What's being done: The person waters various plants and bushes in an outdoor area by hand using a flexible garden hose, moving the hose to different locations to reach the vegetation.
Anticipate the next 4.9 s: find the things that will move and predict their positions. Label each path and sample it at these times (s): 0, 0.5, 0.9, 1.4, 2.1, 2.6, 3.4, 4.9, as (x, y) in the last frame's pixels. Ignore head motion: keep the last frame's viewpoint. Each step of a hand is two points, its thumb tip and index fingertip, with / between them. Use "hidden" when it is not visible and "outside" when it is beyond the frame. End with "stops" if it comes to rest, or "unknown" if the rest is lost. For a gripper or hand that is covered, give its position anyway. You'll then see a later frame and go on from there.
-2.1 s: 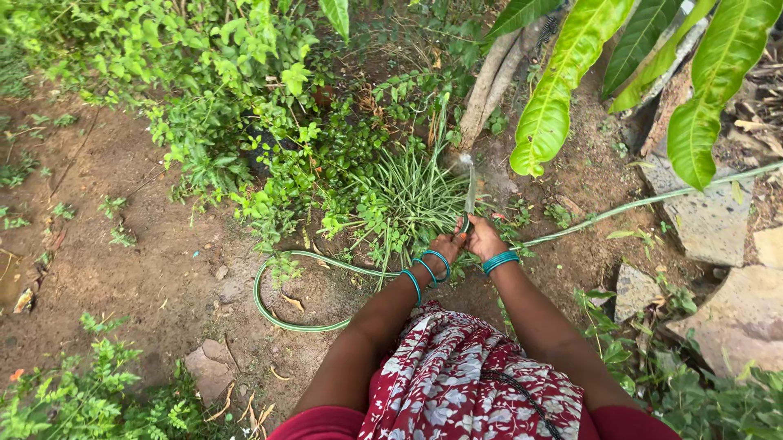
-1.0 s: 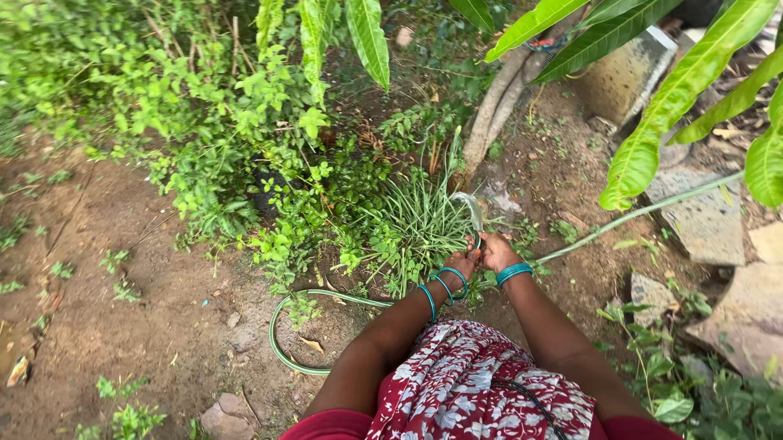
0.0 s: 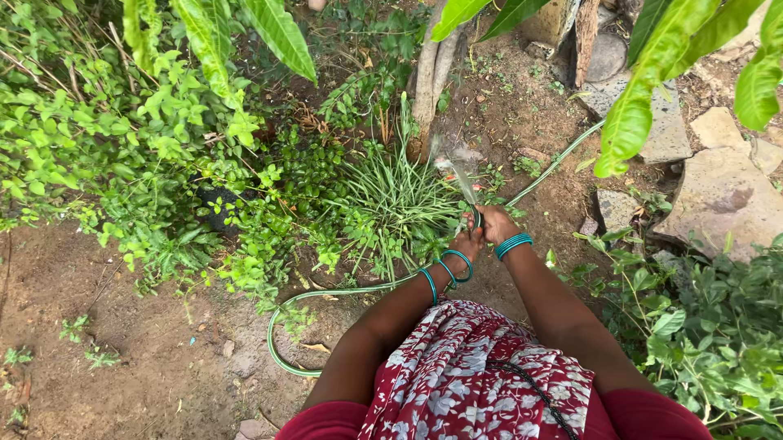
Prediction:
green striped garden hose: (478, 219) (489, 227) (501, 234) (498, 229) (485, 191) (478, 185) (483, 202) (495, 212)
left hand: (483, 224)/(480, 243) (494, 239)/(493, 252) (511, 256)/(497, 254) (500, 258)/(489, 258) (477, 211)/(469, 224) (471, 206)/(454, 206) (473, 222)/(460, 226) (490, 228)/(475, 233)
right hand: (475, 202)/(464, 211) (485, 207)/(477, 214) (497, 205)/(490, 210) (493, 196)/(488, 197) (493, 159)/(483, 165) (485, 151)/(476, 160) (484, 169)/(480, 174) (496, 176)/(493, 180)

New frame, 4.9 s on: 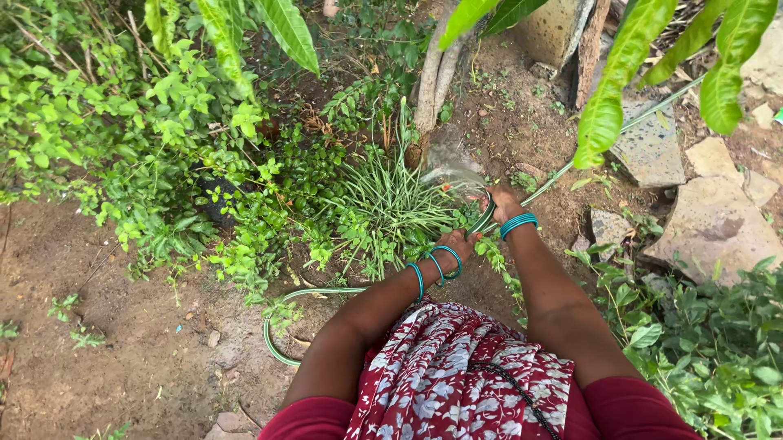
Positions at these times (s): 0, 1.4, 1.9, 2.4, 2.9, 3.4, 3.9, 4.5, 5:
green striped garden hose: (485, 218) (504, 234) (505, 239) (501, 233) (500, 232) (486, 232) (482, 233) (477, 236) (450, 223)
left hand: (478, 233)/(464, 237) (500, 248)/(481, 250) (501, 255)/(490, 252) (495, 252)/(480, 256) (494, 257)/(481, 249) (480, 255)/(476, 248) (475, 255)/(465, 256) (476, 252)/(459, 264) (452, 242)/(441, 259)
right hand: (488, 183)/(485, 187) (509, 198)/(502, 201) (506, 200)/(504, 205) (500, 197)/(496, 205) (494, 198)/(491, 206) (483, 197)/(474, 200) (479, 203)/(477, 208) (469, 201)/(470, 208) (433, 191)/(434, 201)

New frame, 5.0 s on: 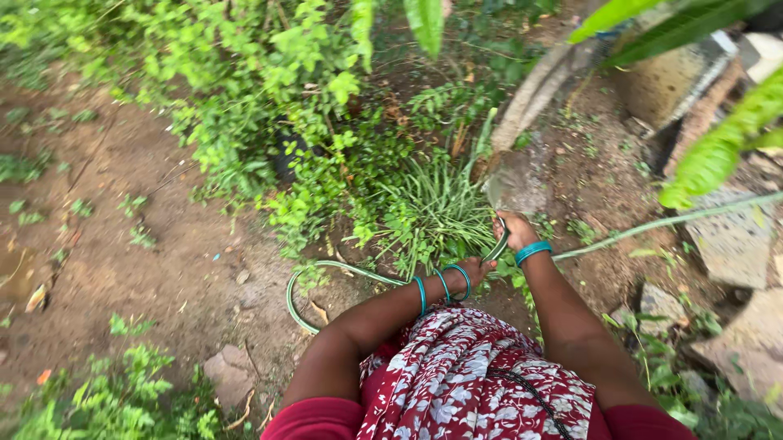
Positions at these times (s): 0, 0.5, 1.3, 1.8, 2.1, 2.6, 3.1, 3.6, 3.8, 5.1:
green striped garden hose: (500, 242) (445, 210) (448, 204) (449, 201) (444, 201) (450, 204) (444, 202) (444, 204) (448, 208) (448, 210)
left hand: (497, 260)/(479, 274) (452, 224)/(448, 244) (456, 220)/(456, 236) (456, 217)/(457, 234) (455, 216)/(455, 234) (459, 216)/(458, 234) (454, 213)/(454, 232) (457, 217)/(455, 234) (460, 220)/(458, 239) (459, 222)/(458, 243)
right hand: (493, 206)/(492, 216) (416, 171)/(422, 182) (424, 172)/(426, 181) (422, 169)/(425, 179) (416, 168)/(420, 178) (430, 167)/(430, 173) (420, 164)/(421, 173) (419, 167)/(419, 175) (421, 173)/(424, 182) (421, 177)/(423, 184)

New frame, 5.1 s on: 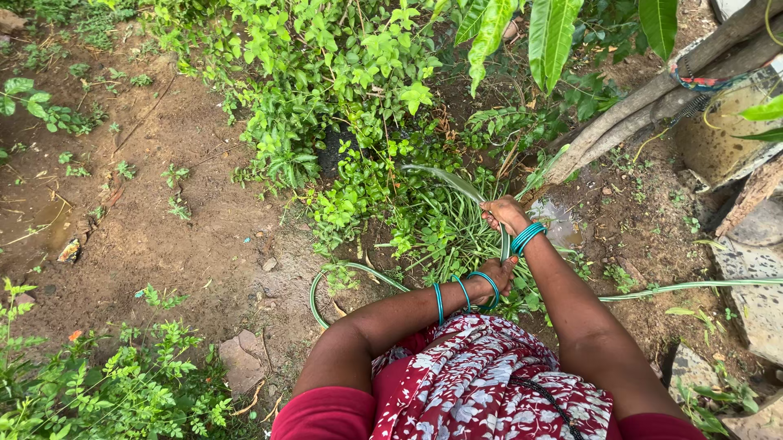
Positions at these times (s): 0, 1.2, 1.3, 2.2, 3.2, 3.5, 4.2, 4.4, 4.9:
green striped garden hose: (505, 242) (510, 249) (511, 250) (555, 194) (626, 110) stops
left hand: (516, 257)/(510, 277) (520, 264)/(513, 282) (522, 266)/(514, 284) (547, 216)/(526, 225) (635, 130)/(613, 133) (636, 124)/(609, 135) (628, 117)/(610, 119) (629, 117)/(610, 119) (623, 120)/(607, 119)
right hand: (482, 204)/(482, 211) (490, 210)/(489, 217) (491, 210)/(490, 218) (581, 148)/(566, 151) (631, 60)/(623, 70) (640, 48)/(636, 58) (645, 53)/(636, 64) (649, 53)/(639, 63) (643, 54)/(635, 65)

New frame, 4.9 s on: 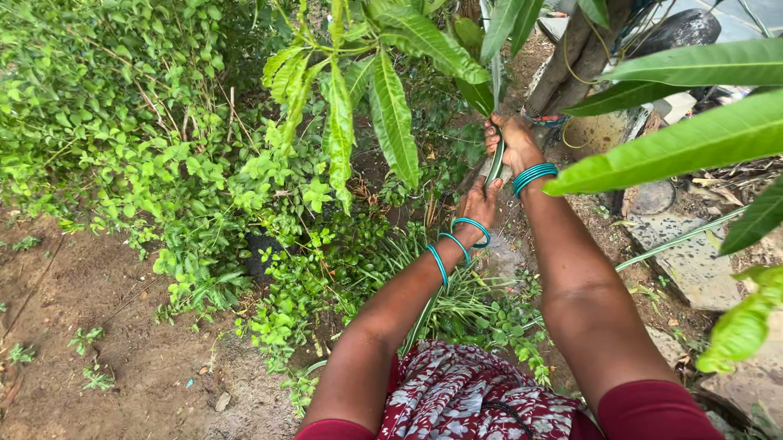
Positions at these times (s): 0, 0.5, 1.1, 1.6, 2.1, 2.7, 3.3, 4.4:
green striped garden hose: (497, 161) (506, 163) (516, 165) (520, 157) (525, 159) (527, 164) (530, 173) (530, 172)
left hand: (498, 181)/(486, 179) (511, 181)/(500, 185) (524, 179)/(511, 185) (528, 168)/(521, 183) (532, 170)/(524, 186) (532, 176)/(527, 184) (530, 191)/(533, 206) (534, 182)/(532, 198)
right hand: (493, 116)/(490, 127) (503, 117)/(500, 127) (510, 123)/(508, 133) (513, 116)/(510, 126) (518, 120)/(515, 131) (519, 124)/(517, 135) (524, 138)/(521, 148) (525, 137)/(520, 147)

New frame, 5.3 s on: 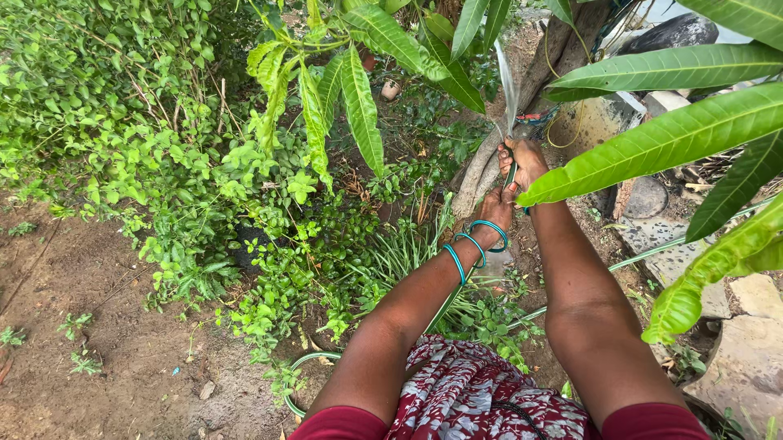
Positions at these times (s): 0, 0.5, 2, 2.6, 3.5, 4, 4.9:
green striped garden hose: (511, 174) (509, 177) (508, 183) (506, 172) (503, 168) (500, 162) (497, 148)
left hand: (512, 184)/(513, 200) (511, 187)/(510, 204) (513, 188)/(511, 207) (507, 184)/(506, 198) (504, 179)/(504, 196) (501, 174)/(500, 193) (499, 156)/(501, 176)
right hand: (508, 140)/(503, 149) (505, 143)/(502, 153) (505, 139)/(502, 150) (502, 136)/(499, 146) (501, 133)/(496, 142) (500, 126)/(495, 136) (496, 109)/(491, 121)

